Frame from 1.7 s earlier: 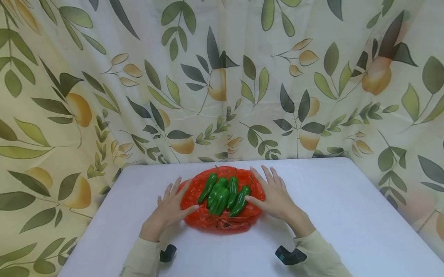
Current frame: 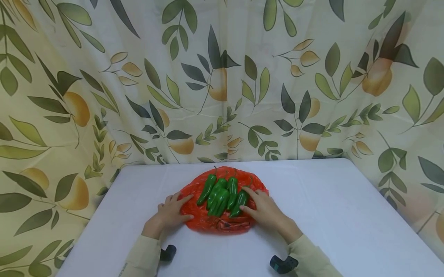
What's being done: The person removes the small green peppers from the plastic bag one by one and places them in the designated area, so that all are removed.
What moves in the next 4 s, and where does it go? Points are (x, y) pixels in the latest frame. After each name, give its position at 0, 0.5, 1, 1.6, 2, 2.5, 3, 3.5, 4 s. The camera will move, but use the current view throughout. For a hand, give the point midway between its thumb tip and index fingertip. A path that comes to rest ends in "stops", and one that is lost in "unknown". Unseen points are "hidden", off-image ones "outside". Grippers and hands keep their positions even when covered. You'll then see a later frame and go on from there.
small green pepper: (240, 202) (241, 201) (242, 200) (245, 193) (249, 189) (269, 180) (281, 186) stops
right hand: (248, 197) (246, 199) (245, 199) (249, 190) (254, 184) (274, 176) (286, 182) stops

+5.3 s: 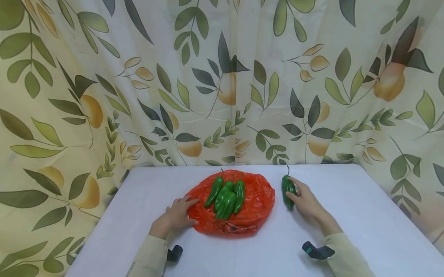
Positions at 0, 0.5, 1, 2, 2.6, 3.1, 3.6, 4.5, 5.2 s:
small green pepper: (239, 196) (239, 196) (239, 196) (239, 196) (239, 196) (239, 196) (242, 195) (250, 190) (259, 181)
right hand: (294, 185) (294, 178) (285, 177) (255, 193) (246, 202) (245, 204) (247, 204) (257, 193) (264, 184)

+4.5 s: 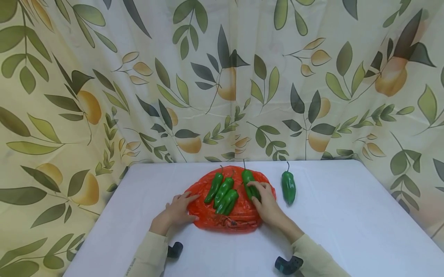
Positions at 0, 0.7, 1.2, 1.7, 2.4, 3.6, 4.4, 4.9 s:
small green pepper: (250, 186) (259, 178) (264, 178) (273, 175) (284, 172) (298, 174) (302, 177) (303, 181)
right hand: (257, 190) (264, 180) (268, 179) (277, 175) (288, 171) (301, 172) (305, 175) (307, 179)

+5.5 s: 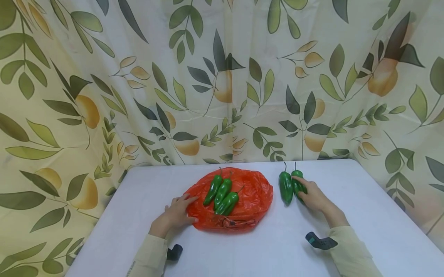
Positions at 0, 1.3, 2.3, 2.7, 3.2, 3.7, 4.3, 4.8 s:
right hand: (303, 184) (307, 179) (287, 176) (278, 179) (261, 190) (243, 203) (235, 207) (238, 202)

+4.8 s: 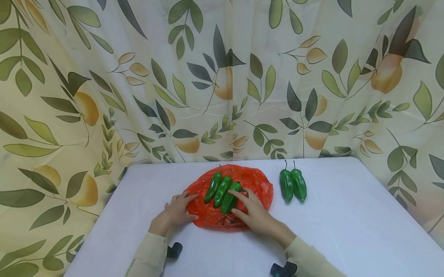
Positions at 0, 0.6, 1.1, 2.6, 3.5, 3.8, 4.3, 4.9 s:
small green pepper: (231, 198) (233, 194) (233, 195) (241, 189) (261, 178) (268, 180) (277, 178) (297, 170)
right hand: (238, 200) (244, 195) (238, 207) (253, 199) (265, 183) (272, 184) (282, 181) (302, 174)

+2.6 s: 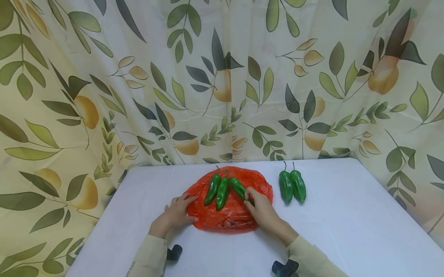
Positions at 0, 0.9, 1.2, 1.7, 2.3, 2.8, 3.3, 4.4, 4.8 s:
small green pepper: (241, 190) (260, 180) (267, 181) (276, 180) (296, 172) (309, 175) (313, 184) stops
right hand: (252, 201) (264, 184) (271, 185) (281, 182) (301, 175) (314, 177) (318, 184) (319, 182) (322, 178)

